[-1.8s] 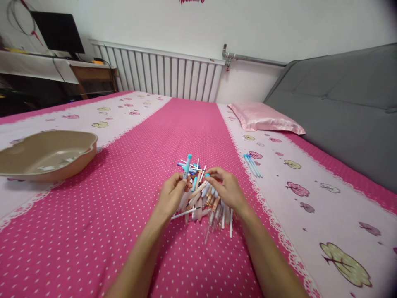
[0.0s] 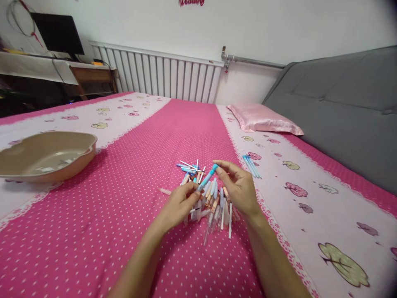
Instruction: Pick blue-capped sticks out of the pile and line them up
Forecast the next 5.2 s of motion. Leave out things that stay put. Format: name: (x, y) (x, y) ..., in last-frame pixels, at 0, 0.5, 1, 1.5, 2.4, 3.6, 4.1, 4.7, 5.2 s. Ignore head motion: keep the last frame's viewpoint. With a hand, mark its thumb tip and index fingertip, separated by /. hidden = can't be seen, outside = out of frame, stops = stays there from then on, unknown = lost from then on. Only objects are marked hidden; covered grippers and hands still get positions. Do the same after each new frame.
translucent pen with blue end: (204, 181) (203, 184) (203, 182) (200, 176) (206, 179) (189, 171) (186, 169) (214, 157) (258, 157)
small blue pen cap: (215, 167) (213, 169) (212, 167) (204, 158) (211, 159) (185, 151) (180, 151) (210, 139) (256, 144)
left hand: (202, 192)/(203, 197) (204, 193)/(204, 191) (206, 194)/(205, 192) (203, 188)/(198, 186) (209, 192)/(205, 188) (196, 181)/(190, 179) (194, 180)/(187, 178) (202, 184)/(195, 182) (200, 185)/(194, 183)
right hand: (218, 169)/(212, 162) (214, 171)/(210, 164) (215, 170)/(213, 160) (198, 184)/(198, 179) (212, 170)/(210, 165) (193, 196)/(195, 189) (187, 193)/(194, 191) (217, 174)/(218, 174) (260, 169)/(260, 170)

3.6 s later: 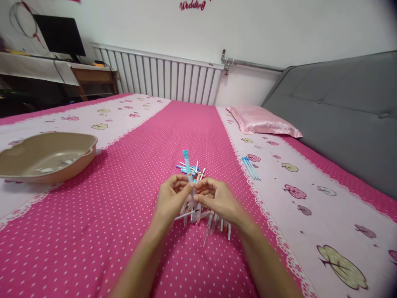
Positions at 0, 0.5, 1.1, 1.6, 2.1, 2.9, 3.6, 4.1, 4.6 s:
translucent pen with blue end: (189, 172) (186, 170) (214, 159) (258, 159) (260, 164) (254, 166) stops
small blue pen cap: (185, 153) (180, 152) (210, 141) (255, 146) (258, 153) (249, 157) stops
right hand: (193, 197)/(195, 190) (187, 195)/(194, 193) (217, 175)/(218, 175) (260, 171)/(260, 172) (266, 175)/(264, 175) (261, 173)/(261, 173) stops

